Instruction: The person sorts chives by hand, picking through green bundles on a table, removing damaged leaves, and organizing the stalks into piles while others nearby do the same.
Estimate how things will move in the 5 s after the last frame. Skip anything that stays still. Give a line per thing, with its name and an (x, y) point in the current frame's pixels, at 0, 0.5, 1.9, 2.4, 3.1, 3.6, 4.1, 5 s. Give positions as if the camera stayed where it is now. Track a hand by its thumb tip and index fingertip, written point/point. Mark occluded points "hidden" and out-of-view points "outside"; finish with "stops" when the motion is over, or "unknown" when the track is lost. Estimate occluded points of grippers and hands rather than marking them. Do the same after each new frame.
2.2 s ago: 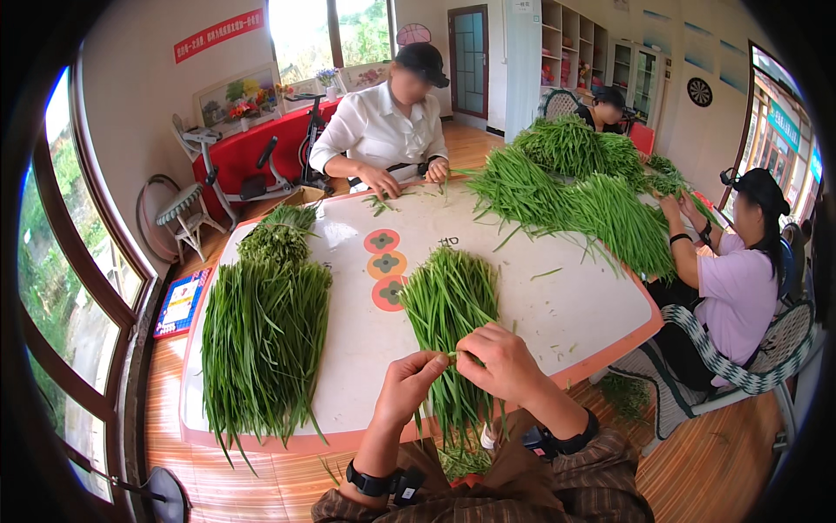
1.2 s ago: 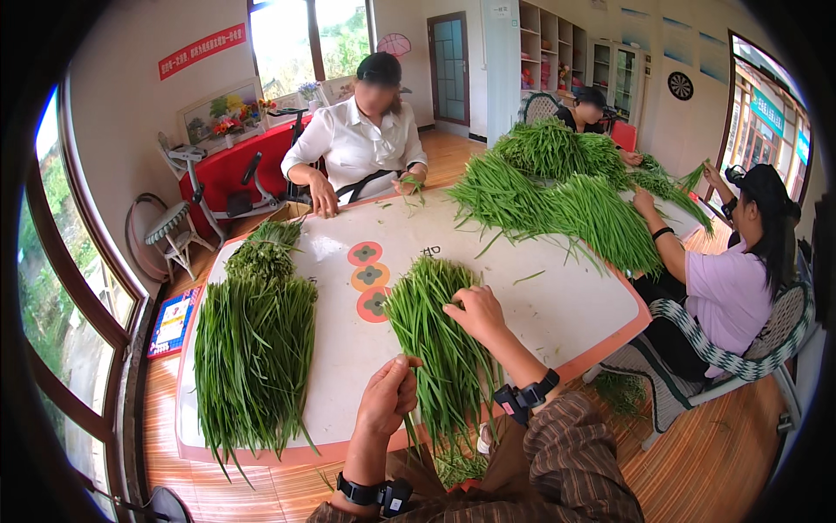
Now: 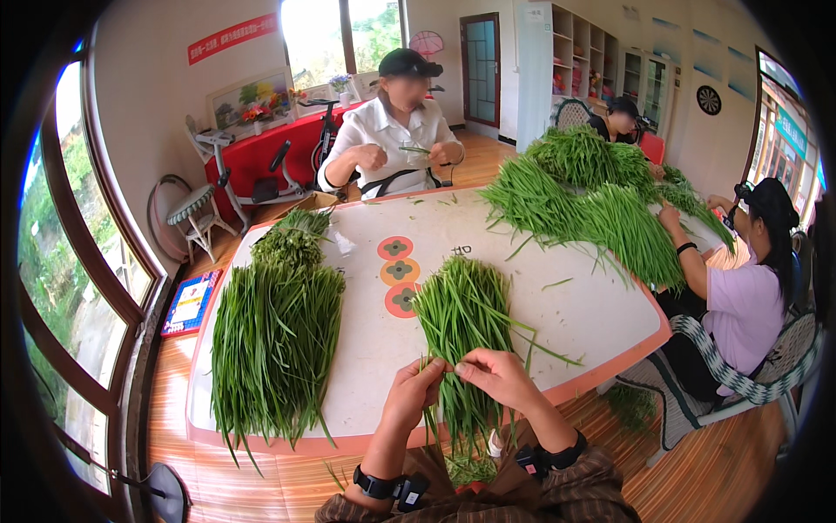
small bunch of green chives: (428, 411) (424, 419) (440, 433) (430, 423) (428, 417) (426, 428) (430, 432) (423, 415)
single chive stalk: hidden hidden hidden (519, 356) (455, 377) (449, 387) (451, 385) hidden
left hand: (437, 360)/(448, 366) (455, 383)/(458, 391) (459, 379)/(469, 390) (435, 367)/(447, 367) (435, 363)/(447, 370) (458, 390)/(461, 393) (458, 389)/(460, 397) (415, 360)/(425, 369)
right hand: (460, 369)/(462, 368) (465, 377)/(462, 367) (474, 343)/(470, 334) (500, 321)/(504, 322) (470, 381)/(468, 382) (471, 382)/(464, 375) (479, 371)/(481, 369) (510, 317)/(513, 317)

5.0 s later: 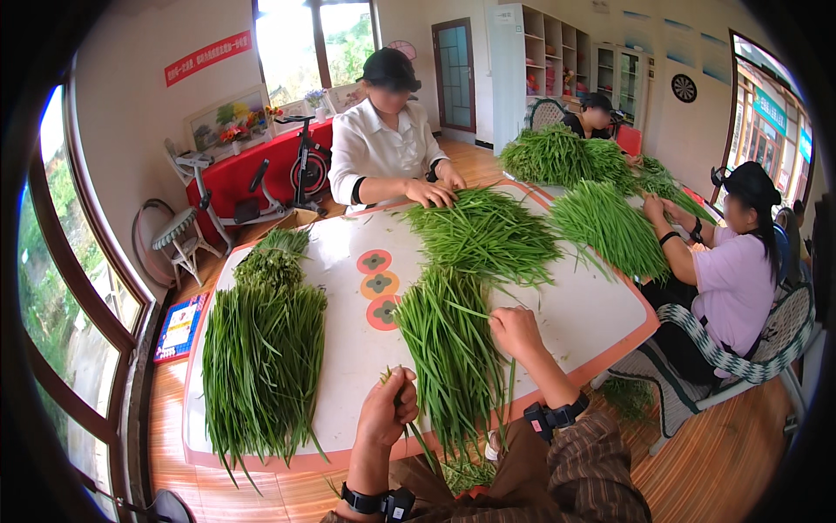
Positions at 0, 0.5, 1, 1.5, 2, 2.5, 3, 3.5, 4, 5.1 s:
single chive stalk: (481, 315) (477, 353) (441, 395) (430, 377) (429, 383) hidden hidden hidden hidden hidden
left hand: (399, 370)/(410, 378) (415, 370)/(427, 360) (398, 364)/(415, 359) (433, 379)/(444, 388) (434, 385)/(439, 392) (391, 370)/(405, 376) (411, 377)/(425, 383) (431, 378)/(439, 366) (402, 368)/(416, 381) (413, 374)/(425, 368)
right hand: (493, 321)/(497, 321) (494, 360)/(489, 363) (461, 405)/(454, 409) (442, 375)/(447, 363) (453, 375)/(452, 371) (499, 436)/(494, 427) (509, 382)/(525, 384) (475, 419)/(483, 415) (474, 340)/(482, 340) (466, 322)/(479, 330)

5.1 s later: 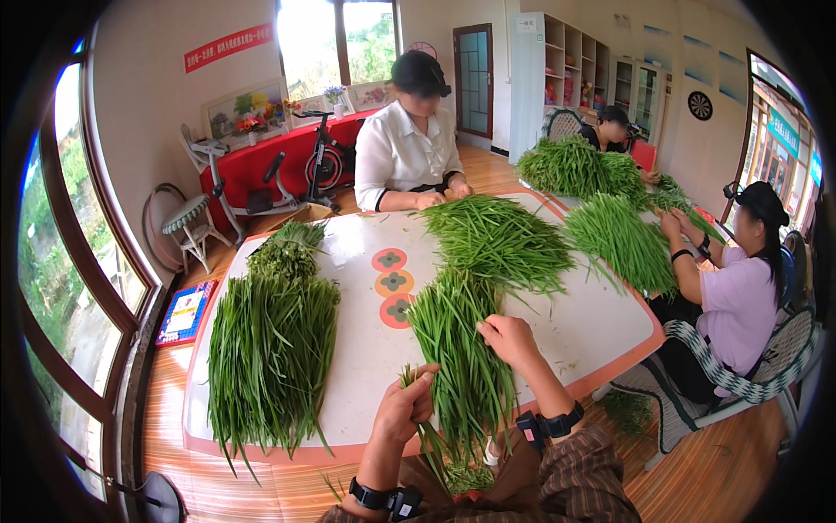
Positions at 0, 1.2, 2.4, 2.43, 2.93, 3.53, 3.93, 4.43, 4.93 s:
small bunch of green chives: (425, 426) (430, 436) (419, 425) (420, 423) (429, 404) (424, 406) (425, 430) (429, 437) (408, 419)
single chive stalk: (491, 343) (422, 428) hidden hidden hidden hidden hidden hidden hidden
left hand: (425, 373)/(438, 369) (435, 386)/(439, 406) (413, 367)/(426, 366) (413, 367)/(426, 364) (424, 361)/(439, 357) (403, 357)/(417, 360) (429, 375)/(439, 385) (436, 381)/(442, 395) (375, 351)/(388, 355)
right hand: (480, 326)/(491, 335) (459, 384)/(462, 379) (479, 339)/(485, 344) (481, 341)/(486, 345) (458, 406)/(463, 403) (460, 416)/(454, 427) (474, 376)/(476, 358) (461, 381)/(460, 375) (475, 472)/(474, 470)

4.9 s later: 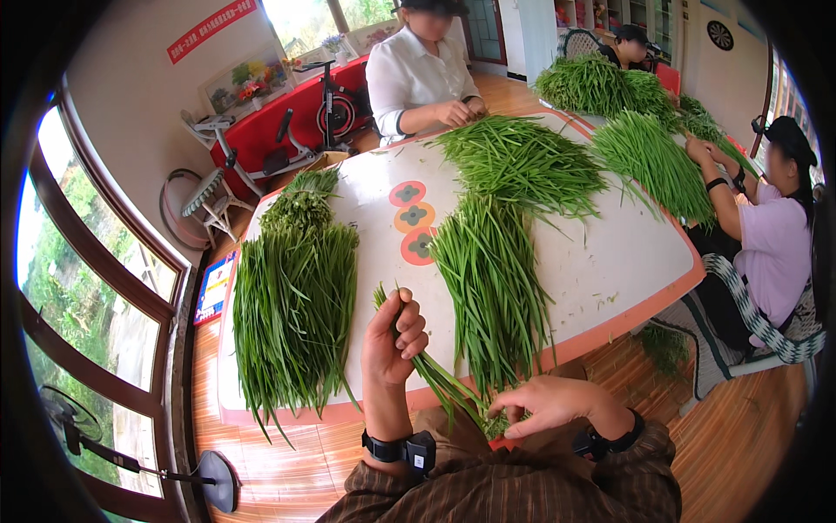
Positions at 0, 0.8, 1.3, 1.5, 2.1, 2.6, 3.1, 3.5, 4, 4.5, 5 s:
small bunch of green chives: (431, 367) (394, 347) (384, 331) (385, 334) (370, 337) (423, 368) (440, 367) (451, 360) (446, 364) (455, 377) (435, 353)
single chive stalk: hidden hidden hidden hidden hidden hidden hidden (524, 275) (456, 375) (425, 377) hidden
left hand: (390, 296)/(405, 298) (338, 301)/(349, 293) (322, 290)/(332, 278) (314, 286)/(325, 276) (300, 288)/(313, 281) (384, 300)/(397, 284) (415, 308)/(428, 298) (433, 302)/(447, 294) (441, 306)/(452, 311) (459, 321)/(466, 335) (420, 293)/(433, 294)
right hand: (506, 423)/(506, 420) (507, 281)/(513, 280) (448, 402)/(445, 374) (451, 392)/(448, 392) (480, 424)/(493, 427) (515, 285)/(522, 287) (498, 255)/(507, 257) (512, 264)/(520, 262) (482, 329)/(481, 324) (482, 329)/(483, 322) (498, 397)/(490, 383)

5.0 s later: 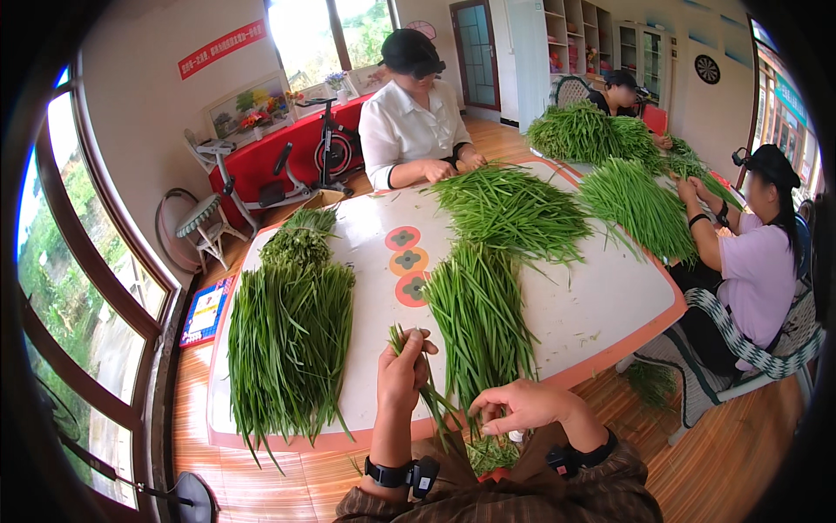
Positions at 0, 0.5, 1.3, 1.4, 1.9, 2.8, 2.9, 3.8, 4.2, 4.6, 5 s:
small bunch of green chives: (427, 388) (430, 398) (430, 396) (433, 399) (437, 401) (407, 377) (406, 378) (426, 389) (361, 383) (363, 399) (388, 434)
single chive stalk: hidden hidden hidden hidden (490, 300) (437, 341) (443, 345) (424, 356) hidden hidden hidden
left hand: (414, 332)/(426, 334) (433, 347)/(447, 345) (400, 339)/(419, 343) (409, 343)/(425, 347) (420, 347)/(432, 350) (372, 325)/(390, 325) (369, 327)/(385, 328) (397, 337)/(416, 340) (305, 347)/(327, 351) (301, 353)/(326, 349) (356, 373)/(372, 367)
right hand: (487, 428)/(479, 416) (446, 382)/(461, 384) (463, 290)/(479, 292) (461, 288)/(475, 290) (480, 279)/(484, 288) (484, 343)/(485, 353) (495, 345)/(497, 356) (439, 357)/(435, 358) (497, 378)/(497, 387) (485, 297)/(497, 299) (480, 288)/(488, 294)

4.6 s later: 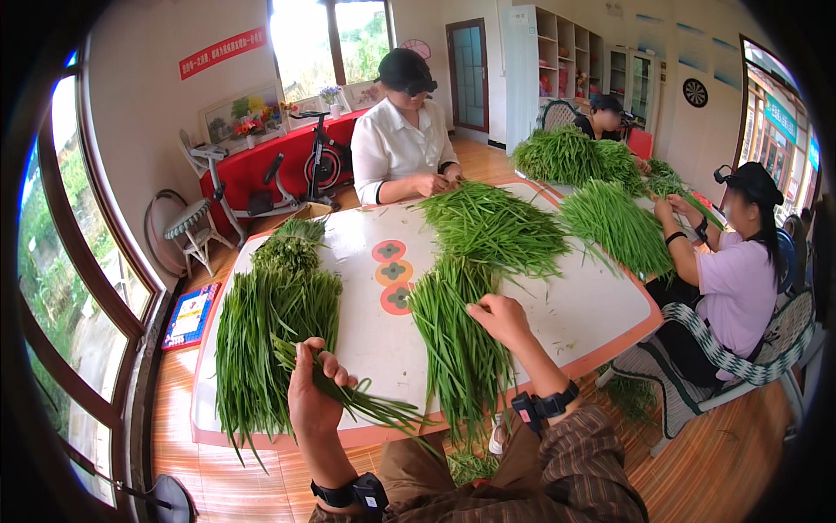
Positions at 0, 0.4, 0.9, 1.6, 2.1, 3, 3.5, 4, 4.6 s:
small bunch of green chives: (353, 395) (376, 430) (419, 413) (469, 345) (474, 359) (419, 315) (448, 313) (447, 320) (412, 327)
left hand: (296, 348)/(319, 345) (347, 370)/(362, 365) (406, 358)/(422, 349) (468, 316)/(482, 330) (485, 324)/(494, 336) (427, 274)/(435, 276) (466, 272)/(466, 283) (470, 284)/(470, 297) (416, 271)/(426, 284)
right hand: (470, 306)/(481, 309) (465, 298)/(473, 305) (439, 370)/(440, 379) (502, 299)/(494, 295) (466, 288)/(449, 301) (461, 288)/(470, 289) (474, 252)/(478, 255) (493, 273)/(492, 287) (482, 323)/(488, 328)

